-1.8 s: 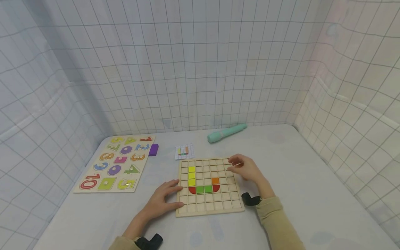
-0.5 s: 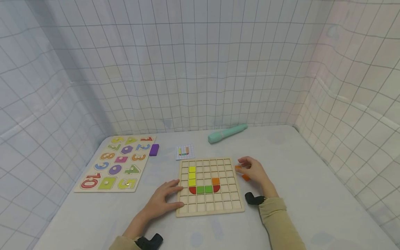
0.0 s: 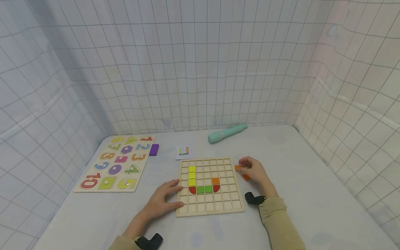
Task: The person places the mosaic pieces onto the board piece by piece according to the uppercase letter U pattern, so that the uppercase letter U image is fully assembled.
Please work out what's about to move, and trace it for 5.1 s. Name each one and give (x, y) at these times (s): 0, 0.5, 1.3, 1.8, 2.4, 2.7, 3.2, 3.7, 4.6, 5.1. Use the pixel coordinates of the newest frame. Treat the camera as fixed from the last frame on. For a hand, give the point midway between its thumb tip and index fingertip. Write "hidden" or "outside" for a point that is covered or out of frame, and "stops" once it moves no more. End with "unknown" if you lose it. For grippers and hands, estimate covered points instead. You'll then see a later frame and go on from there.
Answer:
orange square mosaic tile: (238, 168) (238, 168) (239, 167) (237, 165) (223, 163) (218, 167) (216, 172) stops
right hand: (232, 165) (232, 166) (233, 167) (231, 164) (218, 162) (213, 166) (210, 171) (210, 173) (210, 172) (221, 165)

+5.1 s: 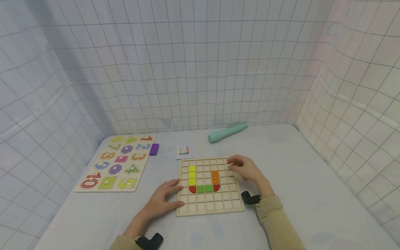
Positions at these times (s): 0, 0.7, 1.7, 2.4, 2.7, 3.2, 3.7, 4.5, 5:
orange square mosaic tile: (247, 176) (247, 176) (246, 176) (246, 177) (246, 177) (246, 177) (244, 174) (226, 163) (216, 165)
right hand: (221, 164) (236, 167) (239, 172) (239, 174) (239, 175) (239, 175) (239, 173) (221, 163) (209, 164)

